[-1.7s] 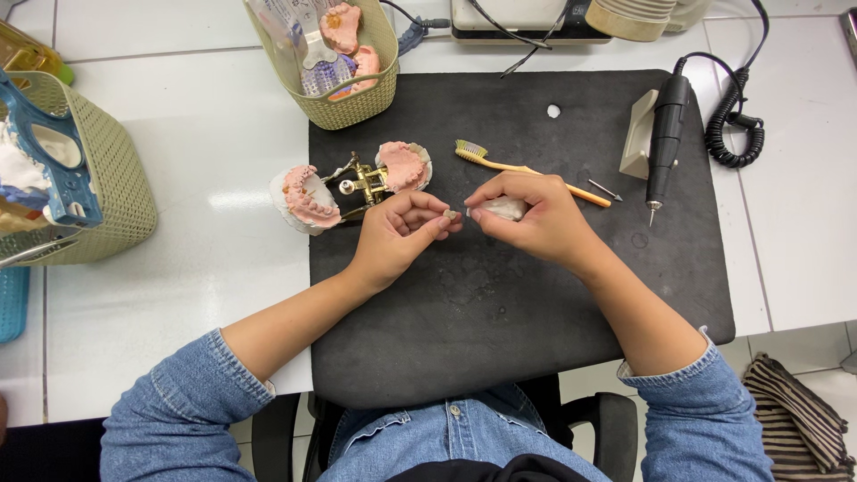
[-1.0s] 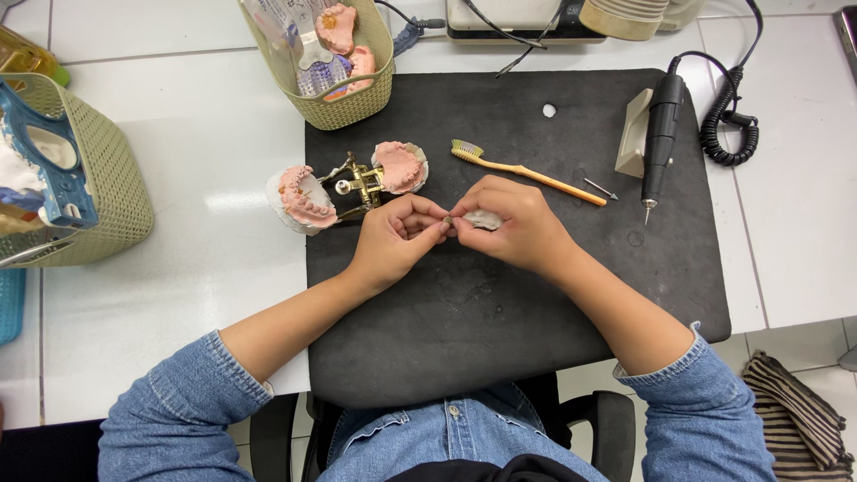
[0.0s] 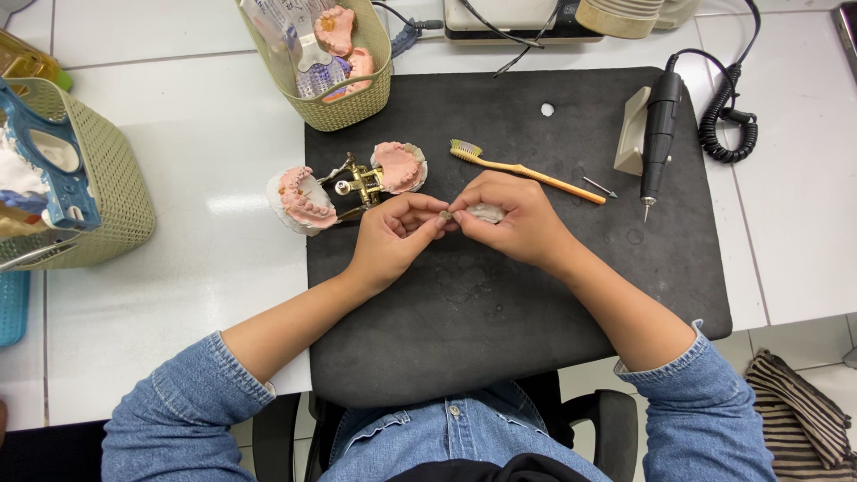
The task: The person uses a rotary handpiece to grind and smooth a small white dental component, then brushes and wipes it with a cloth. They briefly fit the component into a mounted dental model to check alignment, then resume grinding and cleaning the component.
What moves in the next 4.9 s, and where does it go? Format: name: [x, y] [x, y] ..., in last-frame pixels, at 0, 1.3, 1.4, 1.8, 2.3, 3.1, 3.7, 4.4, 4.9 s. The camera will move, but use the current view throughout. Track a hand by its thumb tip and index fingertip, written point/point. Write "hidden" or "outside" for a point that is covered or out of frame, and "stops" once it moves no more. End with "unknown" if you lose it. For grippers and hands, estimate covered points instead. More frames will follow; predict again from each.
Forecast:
left hand: [437, 221]/[445, 208] [440, 220]/[441, 211] [440, 221]/[441, 211] [441, 224]/[447, 206] [444, 224]/[442, 213] [450, 229]/[443, 228] [451, 230]/[444, 229] [452, 234]/[446, 230] [452, 234]/[451, 227]

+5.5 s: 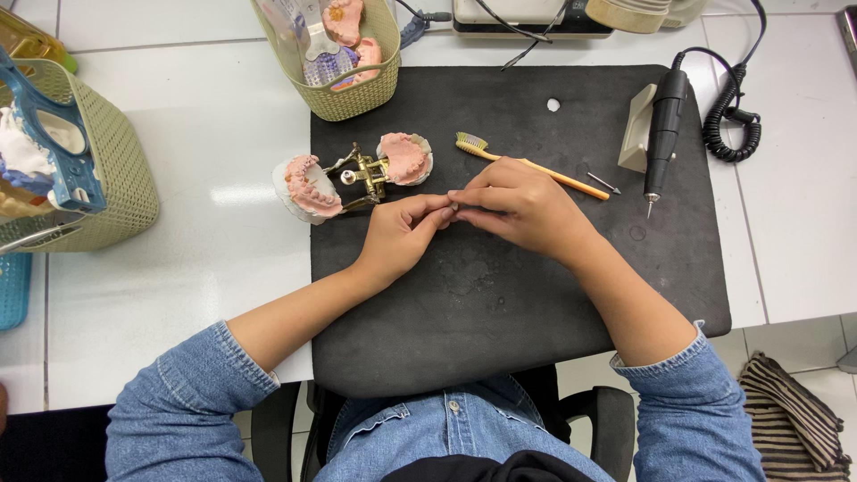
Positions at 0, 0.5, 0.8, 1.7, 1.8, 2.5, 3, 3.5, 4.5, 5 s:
pink dental models on brass articulator: [358, 175] [358, 175] [347, 178] [392, 196] stops
small off-white dental crown piece: [454, 205] [464, 205] [485, 179] [452, 183] stops
left hand: [447, 212]/[460, 200] [438, 209]/[438, 169] [416, 190]/[420, 161] [447, 235]/[458, 216] stops
right hand: [463, 219]/[454, 200] [470, 215]/[471, 203] [490, 186]/[494, 177] [459, 196]/[456, 181] [457, 193]/[454, 179] [458, 195]/[455, 180] [453, 194]/[458, 185] [457, 194]/[456, 181] [459, 193]/[454, 179] [479, 178]/[462, 168]

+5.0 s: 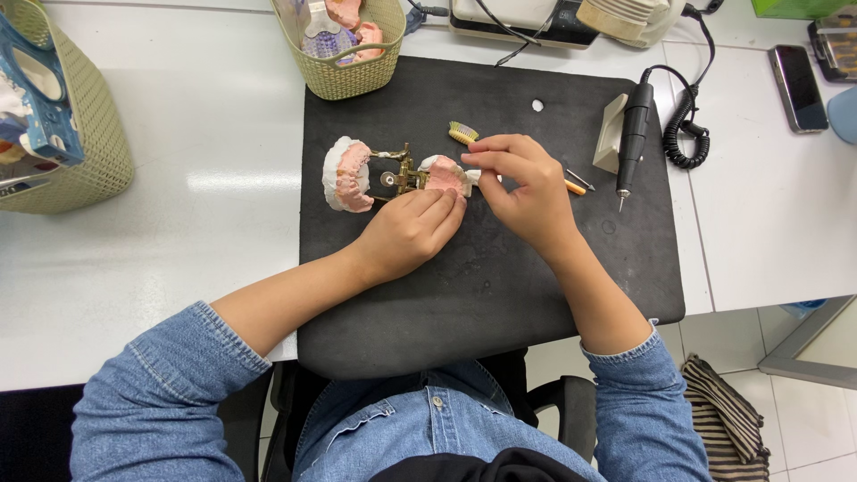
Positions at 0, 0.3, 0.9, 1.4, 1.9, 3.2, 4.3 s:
pink dental models on brass articulator: [395, 177] [395, 178] [420, 188] [402, 183] [402, 225] [398, 273] [393, 259]
small off-white dental crown piece: [458, 171] [459, 171] [459, 177] [468, 179] [478, 181] [470, 225] [463, 213]
left hand: [449, 219]/[460, 199] [449, 218]/[460, 198] [420, 204]/[426, 151] [382, 207]/[356, 142] [403, 262]/[324, 195] [418, 323]/[336, 298] [403, 303]/[321, 222]
right hand: [483, 166]/[468, 155] [472, 188]/[461, 184] [475, 193]/[461, 185] [444, 216]/[450, 155] [462, 243]/[454, 177] [451, 273]/[448, 208] [451, 272]/[446, 207]

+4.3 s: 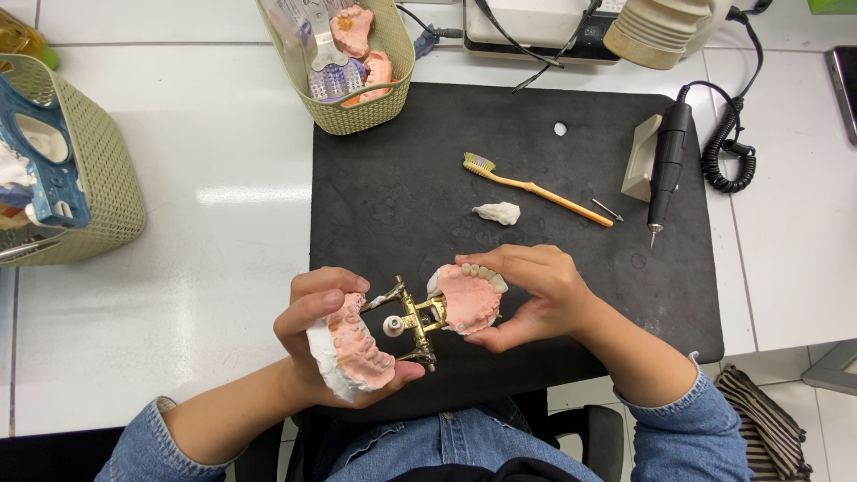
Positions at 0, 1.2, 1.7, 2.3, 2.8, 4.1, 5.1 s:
pink dental models on brass articulator: [408, 323] [416, 338] stops
left hand: [419, 369]/[331, 298] [439, 380]/[383, 436] [439, 390]/[373, 419] [436, 388]/[355, 379] [435, 387]/[354, 376] [437, 389]/[361, 382] [434, 386]/[361, 382]

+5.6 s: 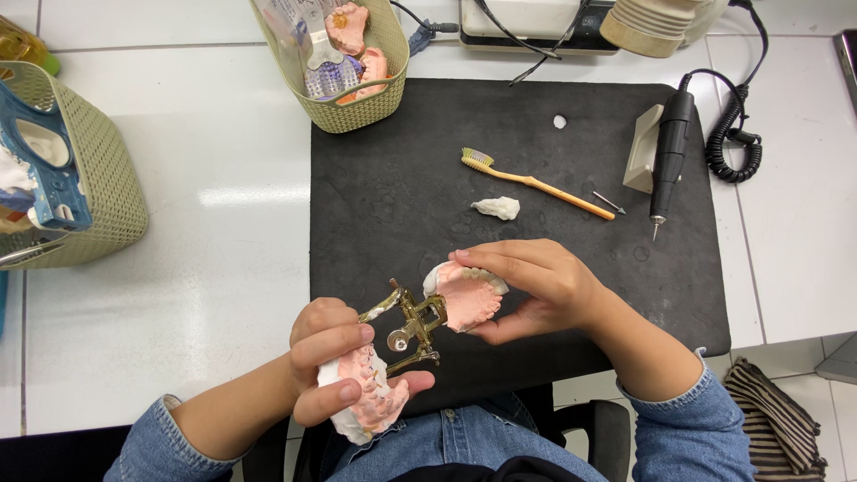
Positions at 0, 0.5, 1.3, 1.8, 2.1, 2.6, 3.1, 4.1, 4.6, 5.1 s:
pink dental models on brass articulator: [410, 333] [414, 277] [413, 262] [422, 266] [396, 224] [383, 215] [381, 224] [374, 221] [387, 221] [389, 216]
small off-white dental crown piece: [485, 276] [474, 255] [461, 229] [509, 188] [533, 177] [527, 196] hidden hidden hidden hidden
small off-white dental crown piece: hidden hidden hidden hidden [452, 176] [438, 159] [438, 159] [446, 143] [457, 164] [455, 176]
left hand: [432, 384]/[353, 380] [428, 307]/[379, 286] [414, 310]/[421, 282] [411, 288]/[405, 292] [396, 249]/[382, 255] [371, 242]/[346, 205] [363, 249]/[343, 201] [325, 212]/[338, 204] [348, 221]/[353, 213] [351, 217]/[358, 212]
right hand: [471, 323]/[459, 256] [471, 284]/[462, 220] [460, 240]/[463, 225] [511, 193]/[518, 181] [534, 184]/[540, 171] [527, 206]/[532, 189] [486, 238]/[483, 214] [453, 151]/[456, 129] [464, 173]/[465, 162] [464, 183]/[472, 182]

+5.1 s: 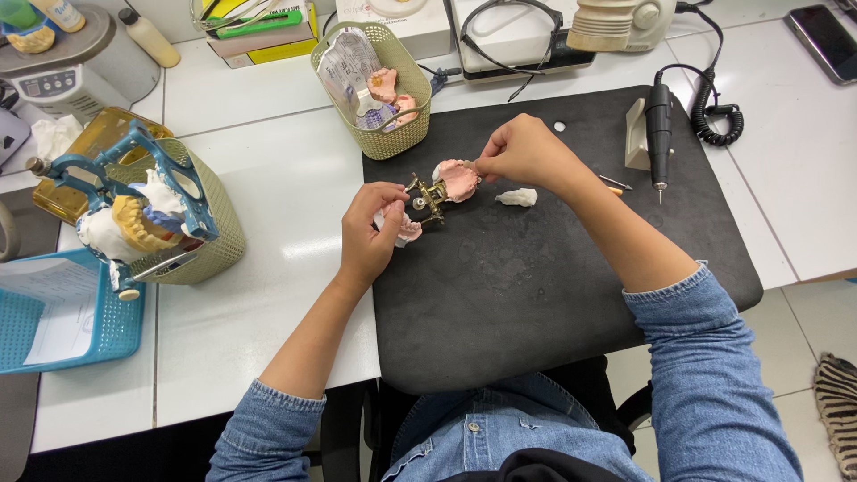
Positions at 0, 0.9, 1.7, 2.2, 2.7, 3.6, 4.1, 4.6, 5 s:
left hand: [398, 203]/[403, 200] [385, 194]/[395, 195] [390, 198]/[401, 197] [388, 196]/[397, 195] [391, 196]/[398, 196] [389, 196]/[398, 196] [391, 198]/[399, 197] [391, 198]/[399, 197] [379, 192]/[390, 193]
right hand: [479, 169]/[487, 170] [478, 168]/[473, 162] [445, 186]/[460, 176] [474, 158]/[488, 149] [483, 138]/[482, 134] [478, 162]/[478, 155] [474, 163]/[478, 160] [475, 160]/[477, 158] [499, 168]/[498, 160]

